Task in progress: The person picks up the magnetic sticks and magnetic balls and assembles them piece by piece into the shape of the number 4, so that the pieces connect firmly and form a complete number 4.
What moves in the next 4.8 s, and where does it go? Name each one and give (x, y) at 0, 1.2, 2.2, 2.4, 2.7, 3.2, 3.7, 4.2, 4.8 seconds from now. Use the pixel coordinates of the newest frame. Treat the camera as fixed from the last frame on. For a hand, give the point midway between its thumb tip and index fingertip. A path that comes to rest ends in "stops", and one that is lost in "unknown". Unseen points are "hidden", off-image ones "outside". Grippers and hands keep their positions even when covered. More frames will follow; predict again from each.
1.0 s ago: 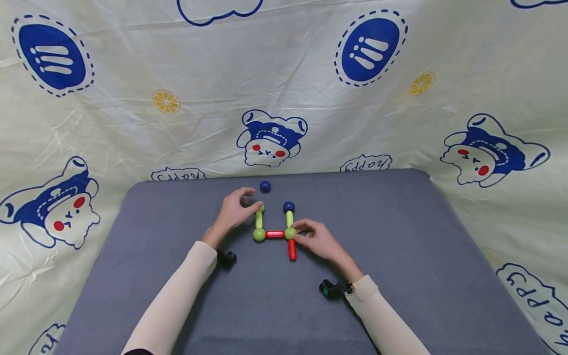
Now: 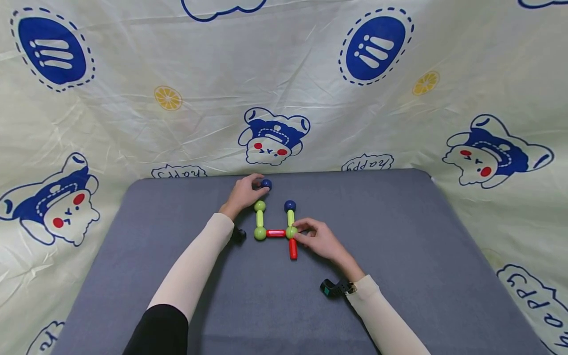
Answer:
blue magnetic ball: (266, 184) (263, 188) (282, 233) (288, 237) (289, 248) (292, 262) (293, 263) stops
left hand: (277, 183) (272, 188) (292, 232) (296, 237) (298, 248) (300, 260) (302, 261) stops

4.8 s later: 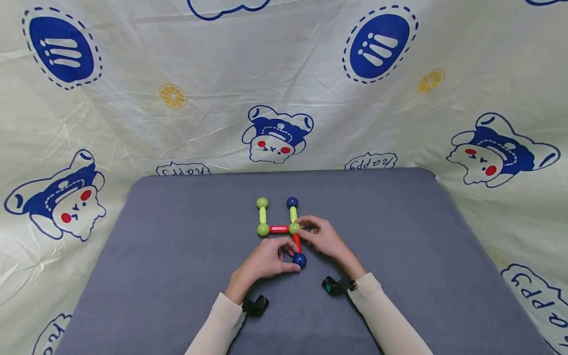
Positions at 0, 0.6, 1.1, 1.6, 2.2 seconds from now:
left hand: (308, 259) (289, 243) (272, 229) (275, 226) (277, 221)

